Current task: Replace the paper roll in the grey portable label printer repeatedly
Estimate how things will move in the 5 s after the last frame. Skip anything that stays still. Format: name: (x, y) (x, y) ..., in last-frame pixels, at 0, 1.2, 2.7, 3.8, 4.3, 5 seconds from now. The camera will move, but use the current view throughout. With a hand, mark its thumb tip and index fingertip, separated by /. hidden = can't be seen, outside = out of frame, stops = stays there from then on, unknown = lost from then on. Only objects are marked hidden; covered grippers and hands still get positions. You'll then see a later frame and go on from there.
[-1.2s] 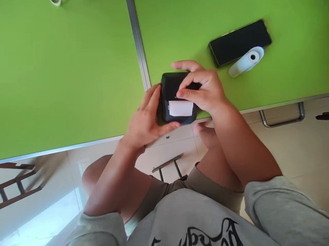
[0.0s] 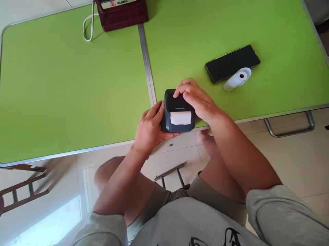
thin paper roll with wide black core: hidden (176, 106) (209, 95) (199, 97) stops
thick white paper roll with small core: (238, 79) (238, 79) (238, 79) (238, 80) (223, 85) (160, 105)
left hand: (182, 135)/(166, 103) (181, 133)/(166, 103) (183, 135)/(166, 101) (183, 133)/(167, 102) (166, 131)/(156, 91) (155, 107)/(154, 86)
right hand: (181, 93)/(174, 100) (175, 93)/(179, 98) (203, 96)/(205, 83) (227, 86)/(241, 67) (212, 95)/(234, 75) (164, 111)/(165, 113)

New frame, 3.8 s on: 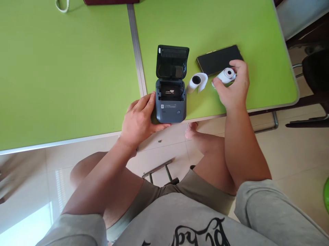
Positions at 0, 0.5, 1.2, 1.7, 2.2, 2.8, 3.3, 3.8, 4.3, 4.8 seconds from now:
thick white paper roll with small core: (225, 77) (214, 73) (149, 93) (149, 93) (155, 87) (152, 92) (147, 92) (167, 78) (173, 83) (168, 91)
left hand: (173, 124)/(158, 93) (156, 117)/(146, 77) (145, 92)/(144, 73) (129, 78)/(153, 79) unknown
right hand: (215, 82)/(227, 64) (203, 83)/(224, 62) (154, 98)/(155, 101) (156, 96)/(153, 105) (156, 95)/(158, 89) (153, 101)/(157, 90) (159, 90)/(158, 95) (170, 85)/(166, 78) (176, 87)/(172, 85) (175, 91)/(172, 97)

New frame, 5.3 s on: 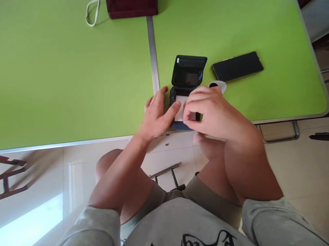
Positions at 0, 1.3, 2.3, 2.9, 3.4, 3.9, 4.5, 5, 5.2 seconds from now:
grey portable label printer: (184, 105) (186, 107) (173, 99) (168, 97) (170, 96) (173, 101) stops
left hand: (180, 104)/(174, 91) (181, 112)/(181, 94) (166, 101)/(159, 72) (162, 95)/(166, 100) (146, 88)/(166, 91) (154, 94)/(158, 82) (156, 97)/(155, 80) (152, 94)/(154, 80) (156, 94)/(159, 80)
right hand: (185, 115)/(189, 124) (188, 98)/(202, 115) (173, 97)/(190, 112) (167, 99)/(178, 110) (170, 99)/(172, 102) (173, 97)/(179, 105) (174, 97)/(173, 87) (175, 97)/(175, 88) (174, 95)/(176, 90)

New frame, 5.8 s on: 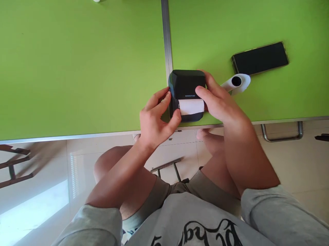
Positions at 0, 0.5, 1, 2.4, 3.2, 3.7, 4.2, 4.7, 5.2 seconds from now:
left hand: (180, 111)/(177, 94) (189, 131)/(178, 96) (185, 131)/(173, 94) (126, 83)/(143, 87) unknown
right hand: (194, 89)/(191, 76) (191, 89)/(188, 85) (192, 91)/(193, 72) (198, 89)/(191, 77) (194, 89)/(191, 77) (194, 89)/(190, 77) (194, 91)/(191, 79) (195, 106)/(194, 72) unknown

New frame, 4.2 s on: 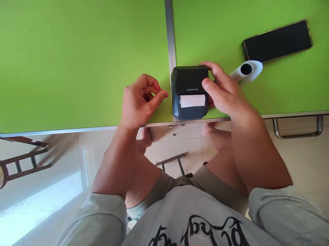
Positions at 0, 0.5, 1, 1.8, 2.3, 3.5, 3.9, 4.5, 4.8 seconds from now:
thin paper roll with wide black core: (243, 72) (243, 72) (243, 72) (243, 72) (243, 72) (249, 71) (244, 71) (230, 47) (203, 61)
thick white paper roll with small core: hidden hidden (192, 87) (201, 86) (307, 61) (280, 63) stops
left hand: (167, 92)/(158, 93) (178, 96)/(176, 86) (187, 122)/(176, 87) (188, 122)/(174, 88) (188, 121)/(173, 86) (189, 123)/(172, 86) (189, 123)/(172, 86) (188, 122)/(173, 83) (189, 124)/(175, 84)
right hand: (198, 81)/(195, 68) (199, 98)/(198, 60) unknown

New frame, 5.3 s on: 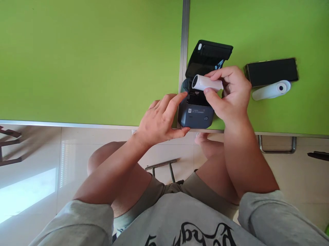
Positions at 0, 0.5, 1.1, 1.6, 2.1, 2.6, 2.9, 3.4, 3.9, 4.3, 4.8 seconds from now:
thin paper roll with wide black core: (207, 83) (203, 88) (199, 101) (198, 103) hidden hidden hidden hidden hidden hidden hidden
left hand: (193, 132)/(184, 94) (193, 132)/(185, 94) (188, 129)/(193, 104) (188, 129)/(192, 108) (189, 130)/(191, 102) (189, 131)/(191, 98) (190, 130)/(189, 98) (192, 136)/(186, 95) (194, 130)/(186, 95) (182, 84)/(181, 73) (179, 94)/(184, 80)
right hand: (201, 89)/(206, 83) (201, 92)/(203, 90) (203, 117)/(202, 116) (233, 76)/(233, 58) (205, 98)/(207, 78) (206, 96)/(202, 82) (214, 93)/(202, 83) (195, 95)/(204, 85) (197, 101)/(201, 84) (209, 87)/(210, 77) (215, 84)/(211, 81)

